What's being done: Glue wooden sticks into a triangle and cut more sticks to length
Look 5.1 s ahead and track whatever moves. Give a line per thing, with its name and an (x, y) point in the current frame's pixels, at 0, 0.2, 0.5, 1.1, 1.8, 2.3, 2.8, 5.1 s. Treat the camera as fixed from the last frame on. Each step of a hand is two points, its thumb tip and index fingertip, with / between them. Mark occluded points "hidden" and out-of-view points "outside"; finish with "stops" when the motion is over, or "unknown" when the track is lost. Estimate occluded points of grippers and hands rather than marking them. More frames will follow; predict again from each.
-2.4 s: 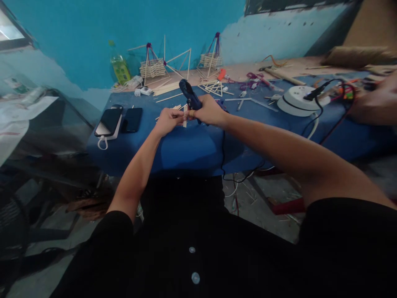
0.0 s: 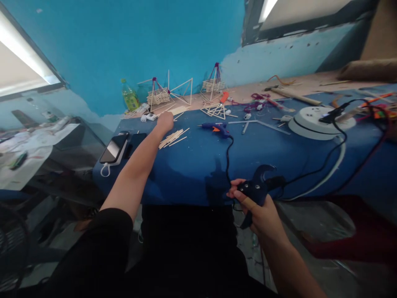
dark blue cutter: (256, 190) (256, 177) (225, 115) (201, 117) (212, 135) (205, 138) (204, 136) hidden
long wooden stick: hidden (192, 102) (203, 137) (191, 136) (188, 125) (191, 123) (194, 122) (194, 119)
left hand: (172, 123)/(172, 122) (187, 114)/(186, 119) (206, 138)/(206, 138) (191, 146)/(195, 143) (187, 145)/(192, 140) (189, 146)/(193, 143) stops
right hand: (232, 189)/(234, 182) (226, 175)/(227, 179) (200, 122)/(207, 125) (187, 130)/(193, 131) (207, 144)/(210, 131) (203, 150)/(206, 144) (194, 143)/(207, 139) unknown

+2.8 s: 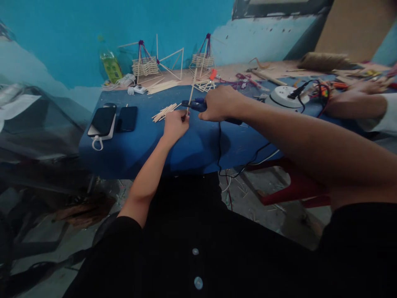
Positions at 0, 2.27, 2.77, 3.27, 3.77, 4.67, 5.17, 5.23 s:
dark blue cutter: (202, 106) hidden (199, 103) (202, 103) (199, 116) (200, 121) (201, 119) (202, 116)
long wooden stick: (192, 93) (192, 89) (193, 89) (192, 98) (192, 102) (193, 114) (180, 117) (174, 116)
left hand: (186, 118)/(190, 118) (185, 116)/(188, 117) (185, 116)/(189, 118) (175, 112)/(177, 114) (178, 118)/(182, 121) (181, 126)/(183, 130) (176, 123)/(180, 127) (172, 122)/(178, 124)

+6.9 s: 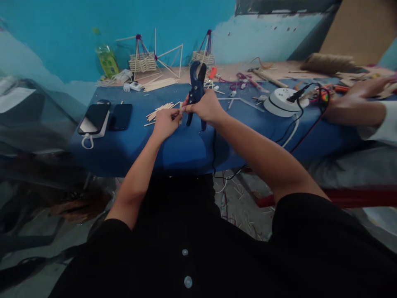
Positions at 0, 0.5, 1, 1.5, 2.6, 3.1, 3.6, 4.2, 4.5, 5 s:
dark blue cutter: (197, 91) (195, 90) (200, 87) (217, 77) (166, 119) (122, 93) stops
long wooden stick: (181, 113) (180, 116) (171, 103) hidden hidden hidden hidden hidden hidden hidden
short cut wooden stick piece: (182, 113) (182, 116) (172, 103) hidden hidden hidden hidden hidden hidden hidden
left hand: (180, 116)/(182, 120) (182, 116)/(182, 119) (169, 112)/(174, 112) (170, 114)/(166, 99) (185, 163)/(178, 171) (199, 200)/(192, 200) (164, 127)/(162, 118) (172, 102)/(174, 100) (169, 92)/(171, 90) (166, 101)/(166, 94)
right hand: (180, 111)/(187, 100) (178, 107)/(186, 96) (181, 101)/(190, 93) (194, 79)/(205, 84) (160, 122)/(161, 121) (123, 91)/(121, 82) (166, 100)/(157, 103) (175, 111)/(171, 110) (174, 112)/(169, 112) (173, 115)/(168, 115)

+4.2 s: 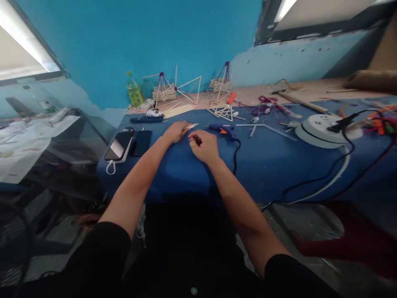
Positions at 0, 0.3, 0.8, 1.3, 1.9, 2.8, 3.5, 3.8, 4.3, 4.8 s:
left hand: (189, 128)/(192, 125) (187, 119)/(188, 116) (183, 127)/(184, 120) (180, 121)/(181, 117) (183, 121)/(184, 118) (210, 198)/(199, 204) (203, 187)/(198, 197) (202, 191)/(197, 199) (202, 193)/(195, 202) (202, 193)/(196, 203)
right hand: (191, 140)/(187, 138) (191, 142)/(186, 141) (189, 143)/(185, 143) (189, 149)/(183, 151) (186, 154)/(185, 159) (155, 126)/(152, 129) (147, 128)/(147, 132) (150, 128)/(148, 131) (142, 122)/(137, 125) (145, 123)/(142, 124)

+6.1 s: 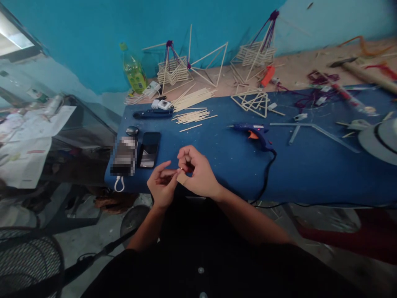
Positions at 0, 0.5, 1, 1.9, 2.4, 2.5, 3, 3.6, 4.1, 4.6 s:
left hand: (180, 171)/(171, 163) (192, 188)/(194, 189) (193, 185)/(193, 192) (196, 158)/(194, 162) (193, 141)/(197, 140) (192, 132)/(196, 127) (188, 130)/(193, 125) (188, 128)/(191, 130) (185, 135)/(191, 136) (185, 140)/(189, 142)
right hand: (177, 175)/(179, 159) (163, 185)/(170, 128) (183, 174)/(180, 174) (189, 131)/(187, 133) (272, 99)/(262, 98) (226, 108)/(224, 106) (209, 119)/(202, 118) (207, 121)/(201, 123) (206, 128)/(200, 126) (206, 132)/(202, 132)

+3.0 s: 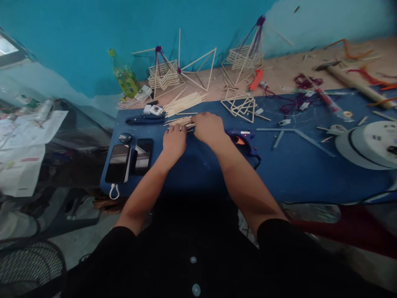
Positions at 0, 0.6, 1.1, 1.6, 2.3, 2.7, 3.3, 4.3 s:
short wooden stick: hidden hidden (187, 137) (187, 142) (189, 144) (190, 147) (195, 162) (193, 159)
left hand: (180, 136)/(184, 130) (179, 135)/(183, 136) (177, 141)/(183, 142) (176, 146)/(180, 147) (179, 152)/(183, 146) (179, 151)/(183, 151) (180, 164)/(182, 156) (181, 162)/(186, 158)
right hand: (199, 126)/(193, 124) (197, 128)/(192, 128) (196, 134)/(191, 131) (196, 139)/(193, 137) (198, 144)/(195, 136) (201, 144)/(196, 137) (208, 160)/(202, 157) (203, 158)/(198, 157)

